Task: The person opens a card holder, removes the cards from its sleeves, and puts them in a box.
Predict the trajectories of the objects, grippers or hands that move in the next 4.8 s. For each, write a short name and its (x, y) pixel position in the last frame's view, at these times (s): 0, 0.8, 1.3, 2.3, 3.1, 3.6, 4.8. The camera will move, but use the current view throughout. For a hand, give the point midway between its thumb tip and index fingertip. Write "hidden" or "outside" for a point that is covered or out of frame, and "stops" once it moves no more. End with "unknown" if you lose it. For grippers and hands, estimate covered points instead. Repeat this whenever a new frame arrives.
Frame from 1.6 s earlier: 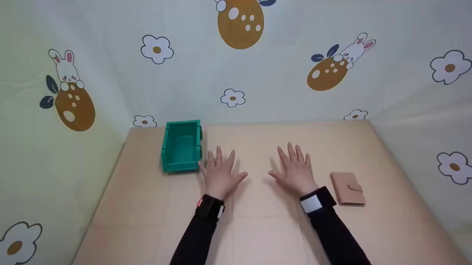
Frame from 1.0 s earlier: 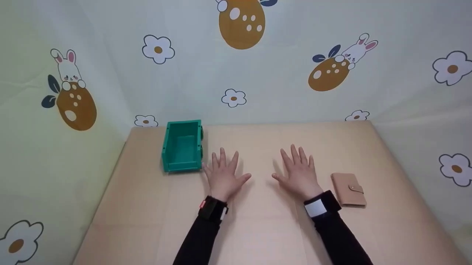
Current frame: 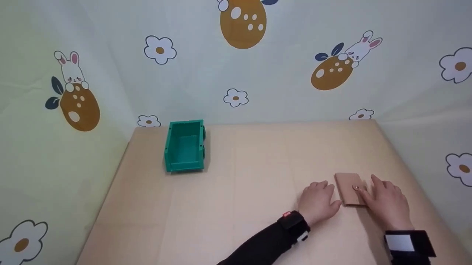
tan leather card holder: (350, 189) (351, 189) (349, 194) (290, 177) (255, 173) stops
left hand: (332, 198) (340, 207) (335, 204) (277, 181) (243, 178) stops
right hand: (363, 185) (361, 192) (358, 197) (297, 180) (262, 176) (261, 175) (260, 170)

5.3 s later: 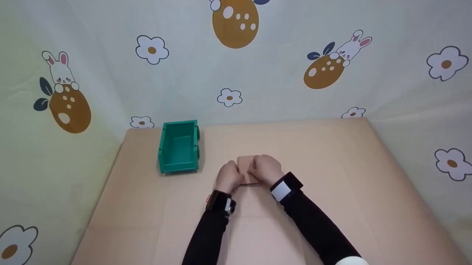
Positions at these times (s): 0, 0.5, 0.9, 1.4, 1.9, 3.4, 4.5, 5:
left hand: (236, 177) (237, 177) (237, 177) (236, 177) (237, 177) (237, 177) (238, 169) (253, 173)
right hand: (250, 171) (250, 171) (252, 168) (253, 167) (257, 166) (272, 171) stops

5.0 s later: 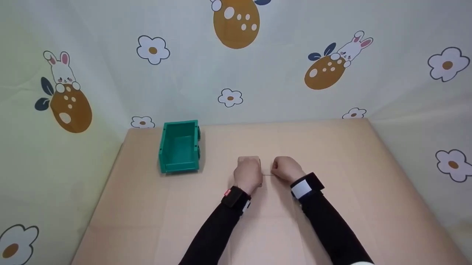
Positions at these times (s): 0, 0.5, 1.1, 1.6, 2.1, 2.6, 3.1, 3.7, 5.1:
tan leather card holder: (250, 169) (250, 169) (250, 169) (250, 169) (250, 171) (246, 172) (241, 172) stops
left hand: (254, 174) (256, 171) (256, 173) (256, 173) (243, 170) (226, 169) (212, 176) (214, 182) (214, 182)

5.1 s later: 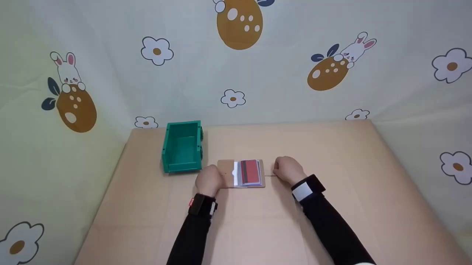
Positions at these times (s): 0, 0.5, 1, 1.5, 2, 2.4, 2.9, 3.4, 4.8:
left hand: (216, 182) (216, 182) (216, 182) (216, 181) (215, 181) (216, 180) (224, 173) (233, 173) (237, 174)
right hand: (274, 172) (265, 169) (258, 170) (255, 170) (256, 171) (255, 171) stops

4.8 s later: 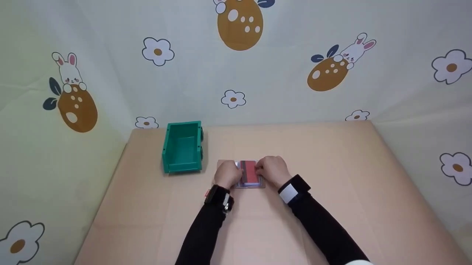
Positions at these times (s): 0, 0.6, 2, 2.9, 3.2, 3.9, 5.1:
red card with black stripe: (249, 172) (248, 172) (234, 170) (189, 141) (183, 145) (190, 147) (191, 154)
left hand: (237, 174) (235, 174) (220, 170) (177, 145) (173, 149) (179, 150) (180, 152)

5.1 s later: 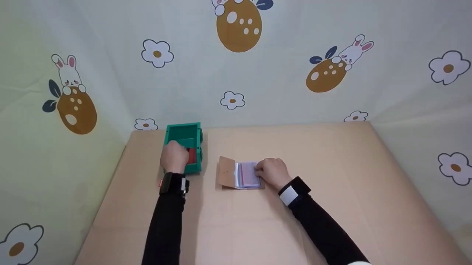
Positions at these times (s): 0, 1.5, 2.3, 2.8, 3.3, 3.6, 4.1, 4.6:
left hand: (180, 153) (221, 173) stops

